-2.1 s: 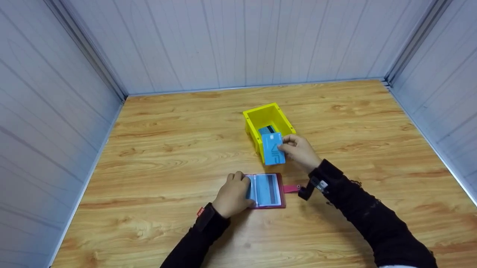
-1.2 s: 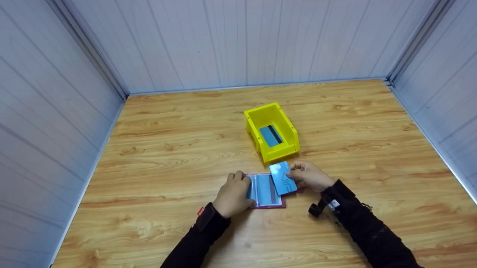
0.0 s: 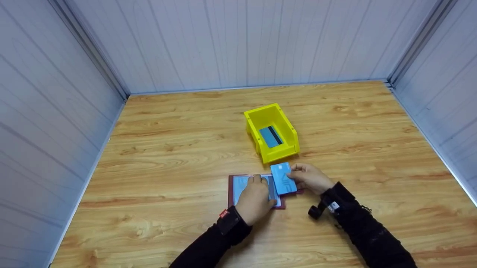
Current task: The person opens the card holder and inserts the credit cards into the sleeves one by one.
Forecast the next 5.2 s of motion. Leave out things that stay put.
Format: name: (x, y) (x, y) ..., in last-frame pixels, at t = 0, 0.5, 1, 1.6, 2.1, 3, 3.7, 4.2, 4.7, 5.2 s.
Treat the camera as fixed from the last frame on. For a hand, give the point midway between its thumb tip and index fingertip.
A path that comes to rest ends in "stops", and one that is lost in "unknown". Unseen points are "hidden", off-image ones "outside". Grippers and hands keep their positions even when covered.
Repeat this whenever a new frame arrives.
blue VIP card: (283, 179) (283, 178) (285, 178) (285, 177) (285, 178) (280, 180) (264, 188) (258, 188) (253, 189) (249, 189)
left hand: (268, 190) (272, 189) (271, 189) (266, 185) (256, 180) (236, 178) stops
right hand: (286, 174) (286, 174) (286, 173) (287, 172) (287, 173) (282, 176) (266, 181) (261, 182) (257, 182) (255, 184)

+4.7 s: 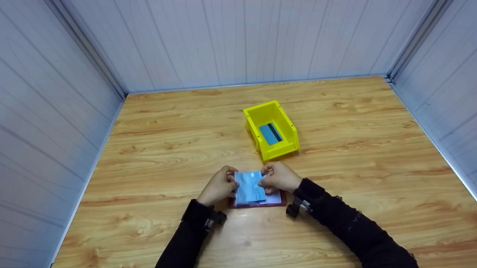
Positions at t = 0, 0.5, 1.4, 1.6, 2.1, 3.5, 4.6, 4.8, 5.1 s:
left hand: (236, 177) (236, 177) (238, 178) (237, 179) (237, 180) (251, 190) stops
right hand: (257, 180) (255, 182) (253, 181) (255, 181) (259, 179) (267, 129) (266, 137) stops

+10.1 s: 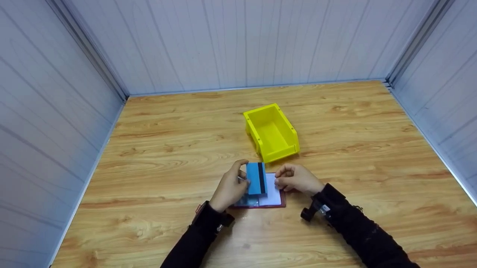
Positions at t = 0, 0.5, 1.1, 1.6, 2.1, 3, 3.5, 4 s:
blue card with black stripe: (256, 179) (248, 183) (251, 186) (252, 188) (250, 189) (251, 190) (257, 189) (262, 188)
left hand: (246, 169) (237, 173) (241, 178) (242, 180) (241, 181) (243, 181) (247, 179) (252, 178)

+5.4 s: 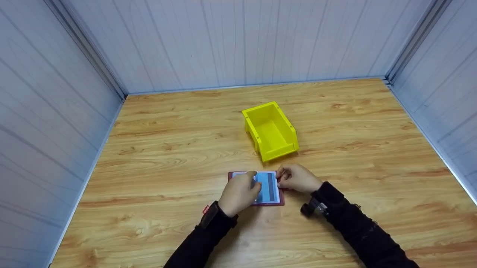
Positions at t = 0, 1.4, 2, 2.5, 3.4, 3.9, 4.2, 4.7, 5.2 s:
red card holder: (256, 188) (256, 187) (263, 187) stops
left hand: (256, 176) (238, 174) (251, 171) (268, 177) (273, 187) (272, 186) (262, 183) stops
right hand: (276, 181) (276, 182) (275, 182) (273, 180) (274, 178) (281, 184) (287, 187) (285, 181) (271, 181)

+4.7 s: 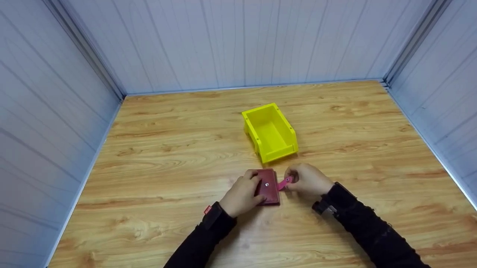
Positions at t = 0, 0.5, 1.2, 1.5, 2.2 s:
right hand: (285, 183) (271, 183) (265, 182) stops

